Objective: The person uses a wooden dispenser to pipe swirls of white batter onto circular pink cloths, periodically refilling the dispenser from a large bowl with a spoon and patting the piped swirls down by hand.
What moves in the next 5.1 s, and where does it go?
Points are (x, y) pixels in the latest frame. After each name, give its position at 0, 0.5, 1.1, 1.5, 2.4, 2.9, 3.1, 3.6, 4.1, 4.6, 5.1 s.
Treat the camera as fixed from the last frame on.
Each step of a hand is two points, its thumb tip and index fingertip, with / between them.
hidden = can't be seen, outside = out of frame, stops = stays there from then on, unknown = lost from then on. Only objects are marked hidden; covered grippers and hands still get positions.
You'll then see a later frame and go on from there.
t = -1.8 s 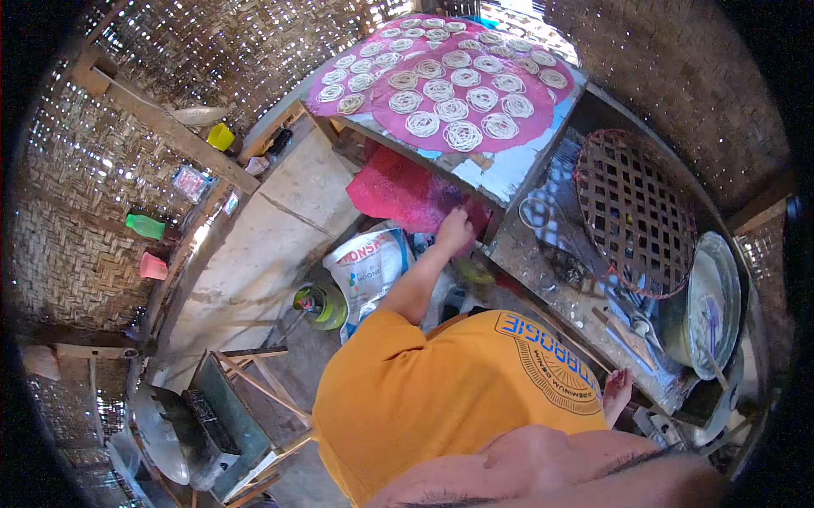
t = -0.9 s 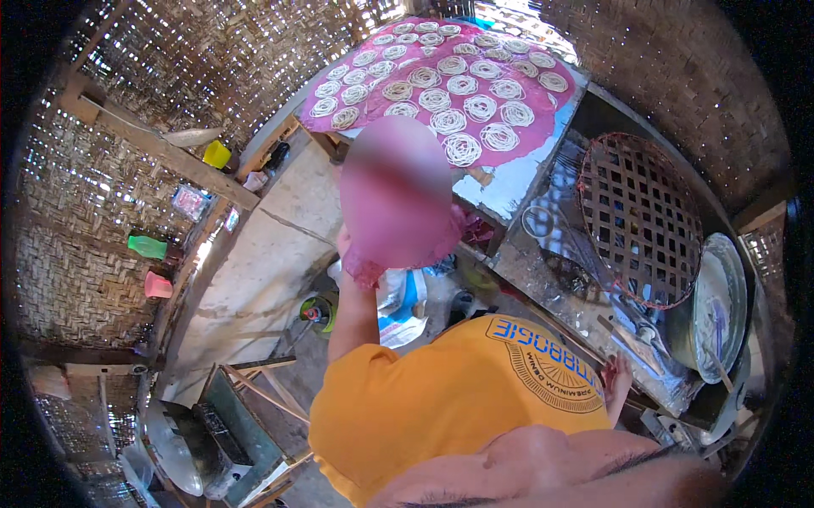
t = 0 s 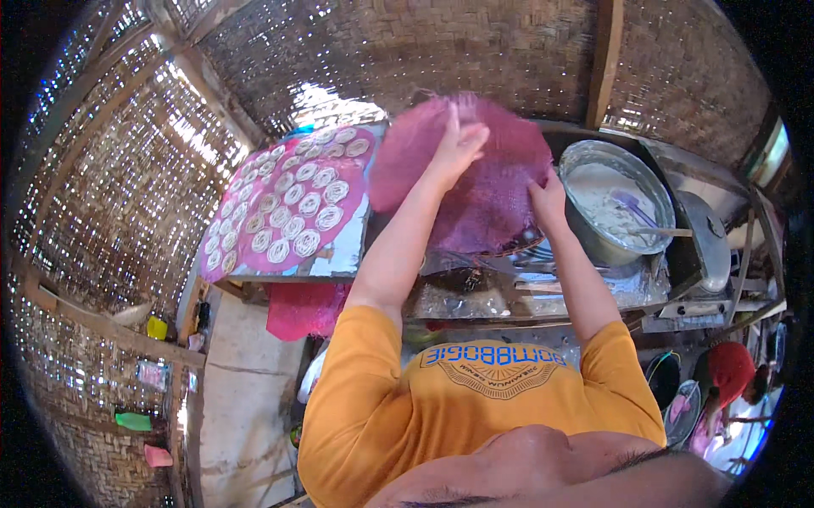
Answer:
round pink mesh cloth: (464, 171) (479, 191) (486, 191) (478, 193) (491, 212) stops
round woven bamboo tray: (476, 190) (476, 190) (476, 190) (477, 199) (492, 216) stops
dispenser barrel with dark wooden crossbar: (539, 278) (539, 278) (539, 278) (554, 272) (590, 179) (520, 184) (527, 188) (505, 199) (506, 190) (506, 185) (497, 177)
dispenser plunger with pale wooden handle: (539, 291) (539, 291) (539, 291) (547, 280) (619, 173) (541, 155) (543, 152) (523, 178) (520, 169) (524, 169) (516, 163)
left hand: (486, 137)/(459, 115) (463, 226)/(456, 215) (454, 246)/(448, 226) (434, 241)/(402, 223) (491, 243)/(498, 223) (424, 122)/(478, 91) (444, 131)/(467, 84) (404, 146)/(434, 143) (383, 135)/(417, 137) (392, 134)/(426, 145) (437, 188)/(464, 195)
right hand: (528, 181)/(535, 162) (543, 194)/(555, 174) (587, 291)/(584, 265) (581, 309)/(587, 273) (643, 311)/(627, 272) (608, 242)/(559, 245) (614, 208)/(568, 239) (559, 199)/(555, 230) (574, 200)/(563, 213) (580, 215)/(567, 215) (557, 224)/(545, 227)

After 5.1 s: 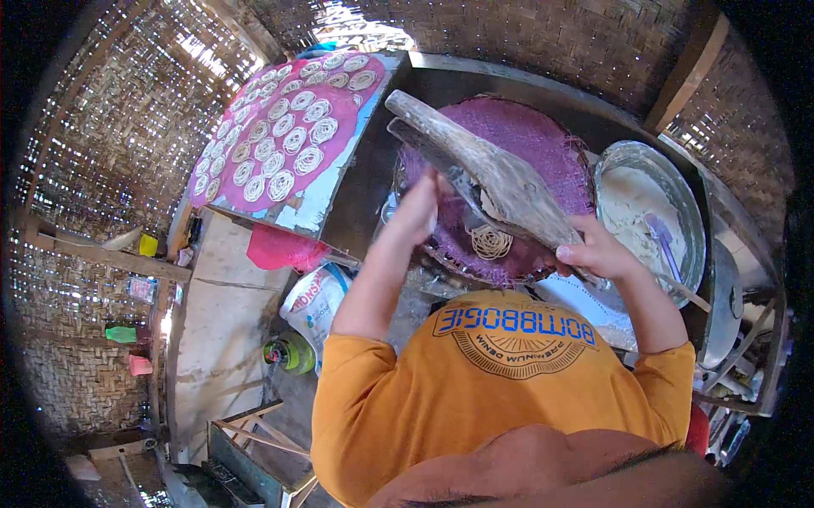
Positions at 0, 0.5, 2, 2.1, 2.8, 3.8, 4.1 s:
dispenser barrel with dark wooden crossbar: (471, 193) (460, 211) (456, 187) (456, 190) (452, 174) (445, 157) (454, 139)
dispenser plunger with pale wooden handle: (506, 182) (494, 200) (472, 165) (472, 165) (482, 161) (463, 138) (479, 125)
left hand: (426, 155)/(464, 167) (434, 203)/(463, 212) (333, 106)/(364, 79) (335, 108)/(365, 80) (324, 103)/(355, 71) (425, 175)/(431, 181) (428, 217)/(410, 191)
right hand: (557, 255)/(544, 245) (556, 275)/(540, 255) (518, 198)/(524, 212) (523, 200)/(529, 212) (540, 213)/(539, 202) (516, 196)/(511, 174) (526, 185)/(519, 176)

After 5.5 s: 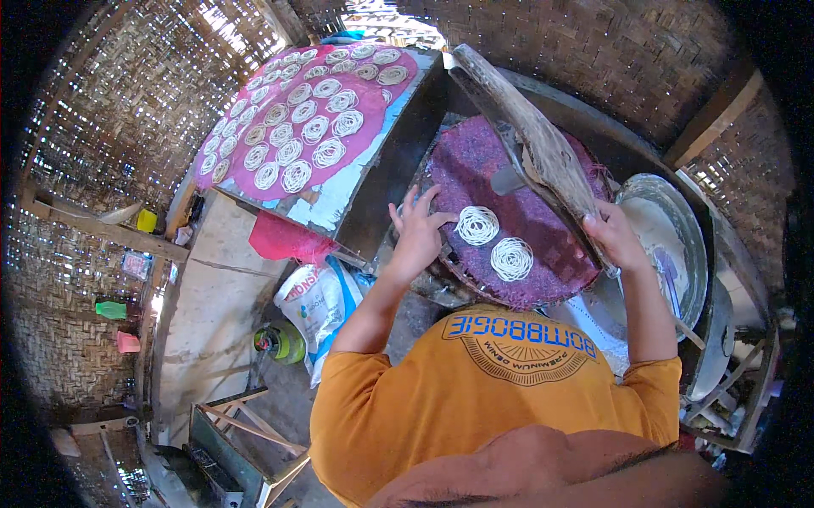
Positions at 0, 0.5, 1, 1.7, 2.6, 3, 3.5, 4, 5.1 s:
dispenser barrel with dark wooden crossbar: (519, 165) (520, 167) (518, 170) (473, 156) (476, 156) (491, 153) (514, 134) (521, 159) (659, 253)
dispenser plunger with pale wooden handle: (547, 152) (547, 157) (544, 158) (489, 139) (496, 142) (503, 136) (527, 123) (545, 150) (735, 312)
left hand: (433, 230)/(452, 222) (438, 238)/(453, 235) (438, 227)/(450, 214) (362, 74)/(402, 55) (350, 80)/(392, 56) (486, 129)/(495, 136) (464, 151)/(451, 151) (516, 164)/(506, 143) (656, 276)/(672, 252)
right hand: (585, 217)/(571, 219) (585, 221)/(569, 219) (582, 227)/(568, 221) (526, 160)/(527, 184) (544, 175)/(552, 180) (546, 173)/(554, 179) (558, 165)/(563, 176) (582, 180)/(556, 211) (752, 336)/(758, 332)

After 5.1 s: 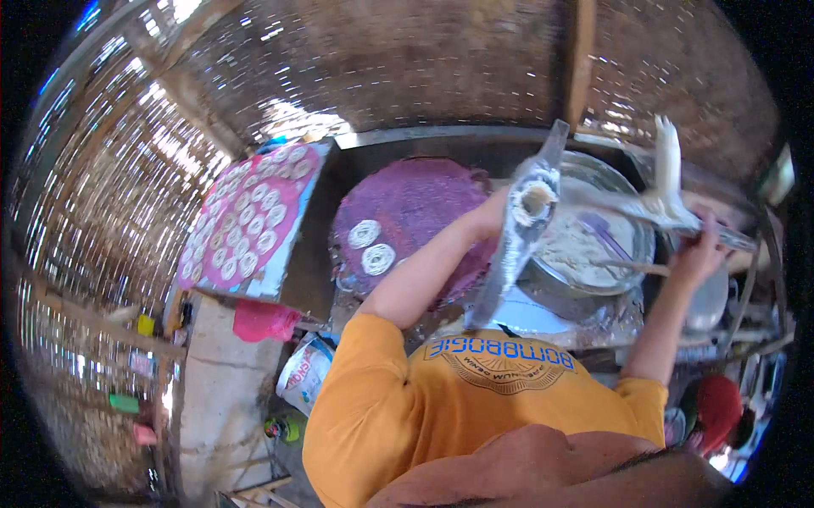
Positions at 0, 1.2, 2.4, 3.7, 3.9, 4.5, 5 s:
dispenser barrel with dark wooden crossbar: (529, 210) (420, 237) (540, 212) (508, 199) (521, 203) (497, 196) (512, 190)
dispenser plunger with pale wooden handle: (659, 207) (498, 245) (551, 234) (519, 256) (517, 259) (510, 254) (532, 247)
wooden spoon: (636, 267) (619, 289) (625, 178) (587, 177) (599, 179) (599, 174) (581, 205)
left hand: (538, 229)/(544, 201) (461, 260)/(444, 217) (546, 209)/(539, 190) (524, 200)/(520, 186) (528, 202)/(520, 191) (505, 198)/(499, 189) (525, 191)/(521, 176)
right hand: (694, 211)/(701, 203) (595, 290)/(592, 287) (594, 200)/(583, 182) (629, 187)/(633, 173) (627, 190)/(629, 179) (622, 186)/(624, 174) (598, 218)/(600, 213)

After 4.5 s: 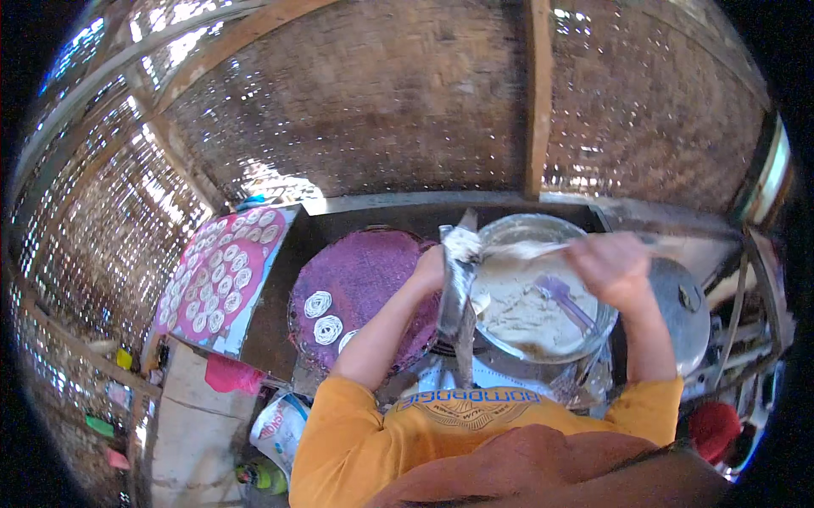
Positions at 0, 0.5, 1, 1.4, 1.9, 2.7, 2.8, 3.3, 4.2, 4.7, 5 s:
dispenser barrel with dark wooden crossbar: (458, 267) (472, 260) (468, 258) (427, 230) (418, 227) (428, 268) (469, 307) (524, 333) (305, 285) (349, 314) (362, 316)
dispenser plunger with pale wooden handle: (468, 324) (491, 318) (486, 316) (480, 304) (457, 317) (500, 247) (512, 236) (496, 262) (426, 342) (426, 289) (373, 287)
wooden spoon: (547, 250) (537, 278) (531, 279) (576, 260) (512, 297) (533, 287) (530, 286) (527, 290) (564, 352) stops
left hand: (464, 269)/(461, 259) (485, 262)/(483, 246) (475, 255)/(474, 246) (453, 248)/(453, 228) (405, 245)/(420, 236) (447, 255)/(446, 234) (465, 287)/(466, 260) (507, 317)/(516, 307) (360, 317)/(345, 251) (367, 328)/(365, 294) (377, 337)/(376, 311)
right hand: (575, 259)/(577, 247) (555, 290)/(559, 284) (544, 295)/(550, 285) (580, 286)/(580, 280) (518, 304)/(520, 295) (540, 308)/(544, 301) (538, 307)/(541, 300) (535, 306)/(538, 302) (506, 305)/(421, 346) (414, 330)/(446, 245) (400, 368)/(378, 309)

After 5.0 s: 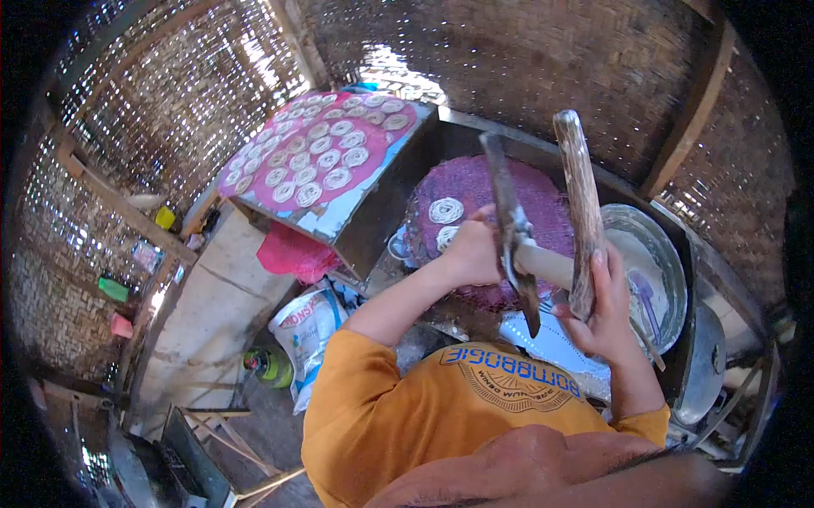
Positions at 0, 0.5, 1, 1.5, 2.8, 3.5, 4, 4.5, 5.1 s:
dispenser barrel with dark wooden crossbar: (514, 241) (527, 239) (524, 249) (544, 244) (539, 232) (551, 211) (516, 214) (514, 204) (511, 200)
dispenser plunger with pale wooden handle: (581, 222) (566, 219) (586, 204) (575, 225) (568, 236) (581, 212) (546, 196) (534, 190) (536, 198)
left hand: (523, 268)/(529, 242) (537, 275)/(545, 245) (499, 177)/(552, 78) (494, 133)/(519, 134) (557, 223)/(565, 223) (510, 237)/(507, 218) (428, 113)/(478, 100) (419, 118)/(454, 106) (456, 129)/(494, 128)
right hand: (561, 308)/(596, 246) (549, 298)/(578, 235) (625, 310)/(556, 291) (613, 279)/(577, 273) (607, 311)/(592, 275) (607, 288)/(591, 256) (582, 240)/(557, 253) (575, 233)/(563, 231) (576, 249)/(567, 238)

